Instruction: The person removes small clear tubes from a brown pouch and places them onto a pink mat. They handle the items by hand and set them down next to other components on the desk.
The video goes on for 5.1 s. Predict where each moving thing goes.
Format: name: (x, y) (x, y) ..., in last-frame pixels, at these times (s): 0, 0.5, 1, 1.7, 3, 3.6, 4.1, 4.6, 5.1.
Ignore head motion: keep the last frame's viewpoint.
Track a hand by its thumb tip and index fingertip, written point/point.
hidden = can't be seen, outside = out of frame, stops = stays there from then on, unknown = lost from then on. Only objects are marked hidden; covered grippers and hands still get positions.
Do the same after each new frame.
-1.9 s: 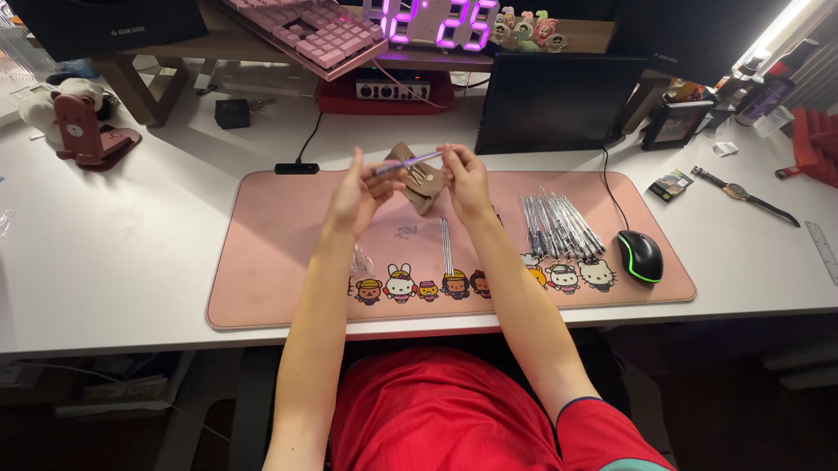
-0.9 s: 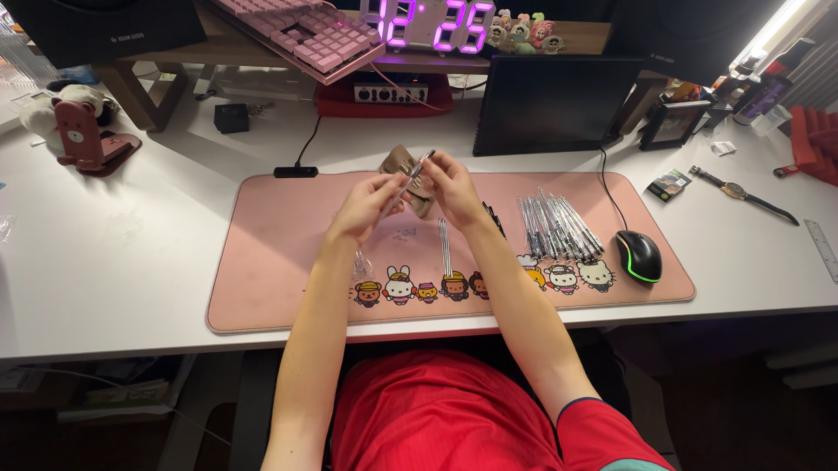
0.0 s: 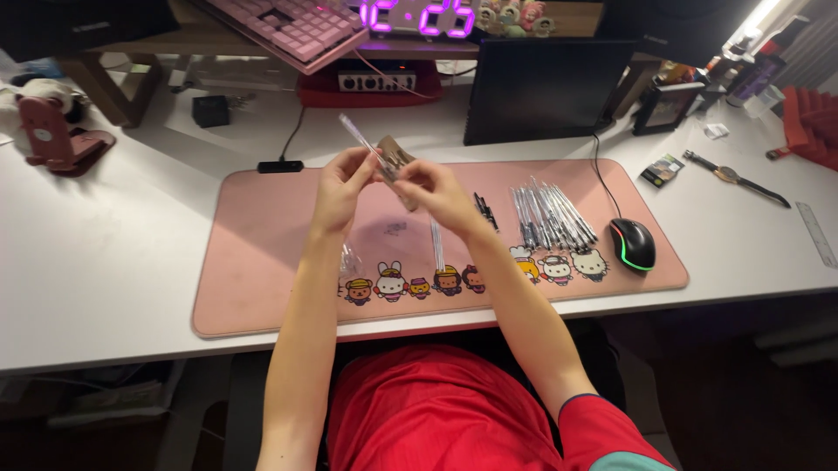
assembled clear pen: (368, 147) (551, 215) hidden hidden hidden hidden hidden hidden hidden
brown cloth pouch: (395, 167) (395, 167) (395, 167) (391, 170) (412, 155) (410, 150) (426, 152) (423, 150) (419, 153)
clear pen barrel tube: hidden hidden hidden hidden (312, 220) hidden hidden hidden (408, 160)
left hand: (378, 154)/(380, 147) (347, 175)/(342, 170) (348, 228)/(324, 237) (333, 226)/(318, 234) (304, 200)/(301, 217) (400, 143)/(401, 136) (418, 157)/(413, 147) (411, 176)/(405, 170) (405, 167)/(402, 168)
right hand: (395, 187)/(395, 180) (548, 219)/(560, 221) (421, 194)/(429, 178) (394, 177)/(402, 171) (432, 135)/(435, 132) (422, 143)/(412, 142) (423, 141)/(419, 141) stops

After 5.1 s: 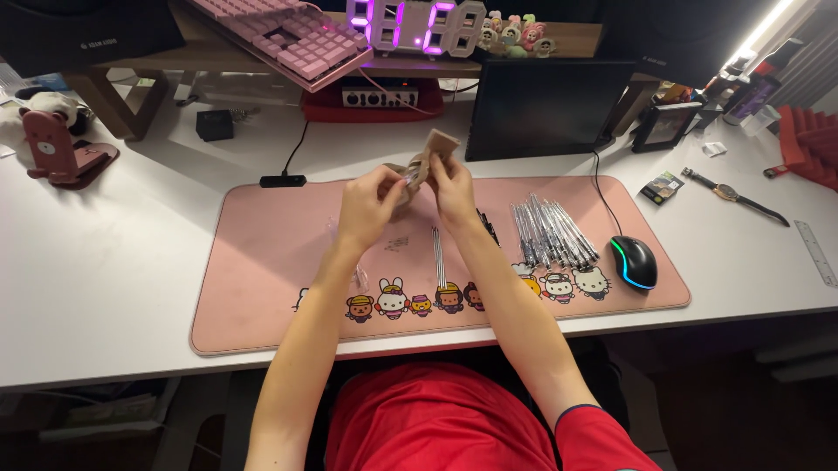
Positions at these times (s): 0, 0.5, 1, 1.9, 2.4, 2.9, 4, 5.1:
clear pen barrel tube: (411, 174) (414, 165) (406, 178) (377, 161) (368, 153) (395, 172) (417, 158) (408, 178)
left hand: (407, 181)/(404, 182) (400, 180)/(400, 182) (392, 178)/(394, 181) (378, 166)/(377, 151) (370, 163)/(379, 169) (404, 187)/(402, 183) stops
right hand: (427, 150)/(423, 149) (411, 160)/(410, 152) (437, 146)/(434, 147) (416, 163)/(415, 157) (426, 154)/(427, 146) (418, 160)/(415, 159) (409, 165)/(409, 154) (436, 147)/(432, 150)

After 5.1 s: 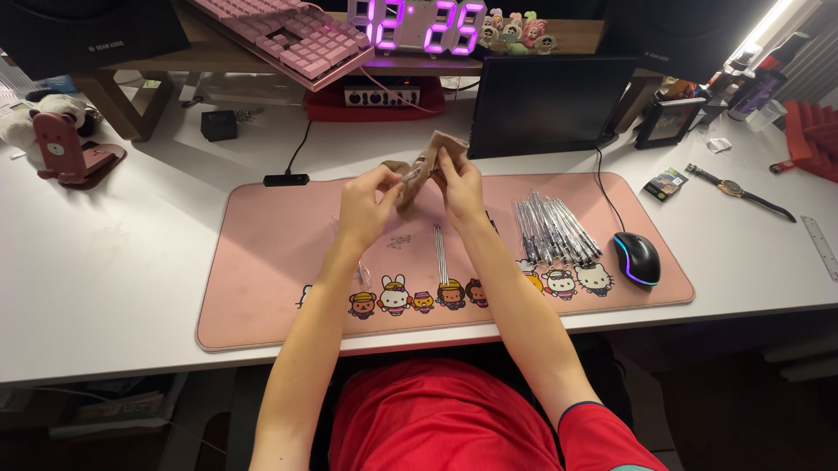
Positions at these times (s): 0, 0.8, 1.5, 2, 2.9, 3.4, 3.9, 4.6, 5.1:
brown cloth pouch: (423, 170) (421, 171) (421, 174) (412, 175) (397, 180) (404, 182) stops
clear pen barrel tube: (410, 175) (407, 169) (407, 175) (390, 126) (331, 110) (347, 153) (346, 176) (349, 181) (355, 183)
left hand: (403, 184)/(402, 180) (393, 180)/(390, 179) (400, 185)/(396, 184) (371, 158)/(372, 160) (324, 147)/(323, 147) (304, 140)/(309, 145) (324, 143)/(331, 149) (334, 145)/(341, 148) (350, 152)/(362, 151)
right hand: (437, 145)/(433, 147) (442, 145)/(438, 148) (440, 146)/(434, 153) (428, 147)/(426, 160) (402, 179)/(405, 158) (462, 182)/(458, 162) (427, 225)/(425, 218) (396, 246)/(402, 242) (412, 179)/(404, 160)

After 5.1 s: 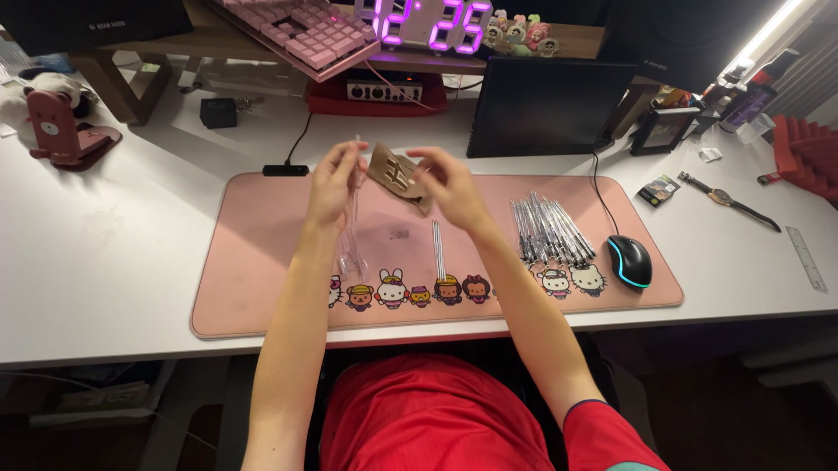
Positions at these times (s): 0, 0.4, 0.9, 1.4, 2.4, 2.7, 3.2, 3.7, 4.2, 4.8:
clear pen barrel tube: (356, 177) (383, 169) (409, 155) (407, 159) (410, 159) (412, 160) (425, 161) (423, 179) (333, 177) (301, 229)
left hand: (353, 145)/(364, 145) (363, 150)/(363, 150) (367, 154)/(363, 151) (370, 155)/(367, 153) (382, 164)/(377, 162) (386, 166)/(381, 164) (400, 181)/(395, 173) (416, 200)/(416, 192) (335, 192)/(330, 186) (289, 243)/(290, 238)
right hand: (414, 175)/(407, 156) (438, 165)/(438, 155) (458, 157)/(457, 150) (451, 160)/(451, 152) (456, 160)/(452, 149) (455, 162)/(453, 146) (456, 158)/(457, 140) (430, 170)/(434, 152) (447, 233)/(453, 237) (440, 230)/(452, 236)

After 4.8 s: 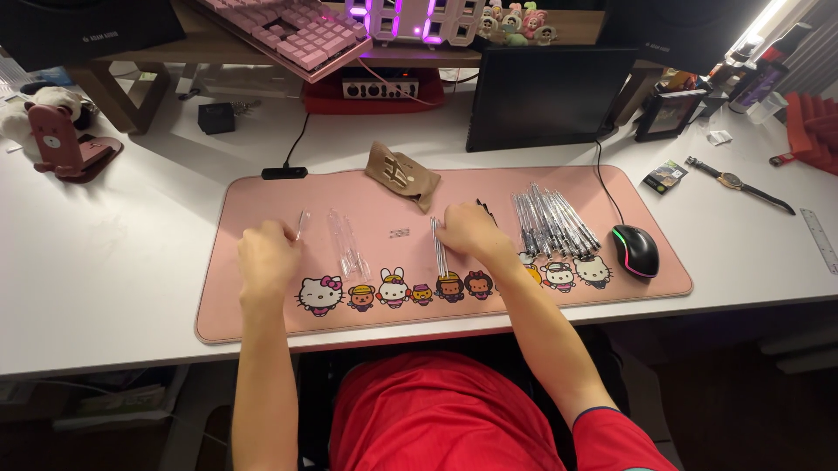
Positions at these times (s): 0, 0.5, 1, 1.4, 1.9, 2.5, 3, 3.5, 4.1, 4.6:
brown cloth pouch: (402, 175) (402, 175) (402, 175) (387, 171) (414, 164) (414, 169) stops
thin white pen refill: hidden (456, 254) (410, 143) (356, 126) (395, 139) (416, 147) hidden hidden (373, 158) (393, 157)
left hand: (289, 247)/(290, 242) (301, 236)/(290, 238) (413, 174)/(411, 168) (361, 149)/(366, 149) (395, 157)/(398, 156) (408, 176)/(408, 167) (408, 176)/(412, 172) (407, 171)/(406, 170) (388, 154)/(389, 157) (403, 158)/(401, 148)
right hand: (440, 228)/(453, 233) (449, 231)/(457, 229) (414, 135)/(415, 136) (382, 169)/(390, 157) (419, 145)/(424, 133) (407, 154)/(408, 156) (420, 147)/(419, 146) (421, 144)/(419, 142) (421, 148)/(422, 149) (425, 148)/(425, 149)

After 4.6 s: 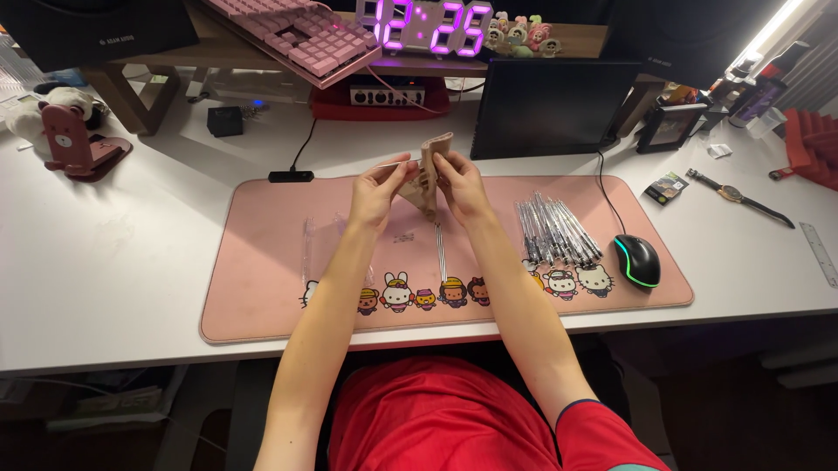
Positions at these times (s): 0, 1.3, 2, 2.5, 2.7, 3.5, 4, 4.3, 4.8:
thin white pen refill: (399, 162) hidden (425, 151) (426, 153) (425, 154) (419, 158) (426, 155) (418, 178) (390, 132)
left hand: (409, 164)/(407, 153) (418, 168)/(414, 172) (415, 178)/(411, 175) (418, 183)/(416, 177) (421, 185)/(419, 180) (408, 178)/(408, 174) (416, 182)/(412, 176) (413, 182)/(413, 178) (383, 158)/(382, 158)
right hand: (431, 153)/(431, 155) (409, 162)/(405, 161) (415, 158)/(412, 157) (413, 161)/(409, 167) (426, 156)/(421, 158) (455, 144)/(450, 145) (415, 159)/(412, 161) (439, 149)/(435, 154) (430, 168)/(443, 139)

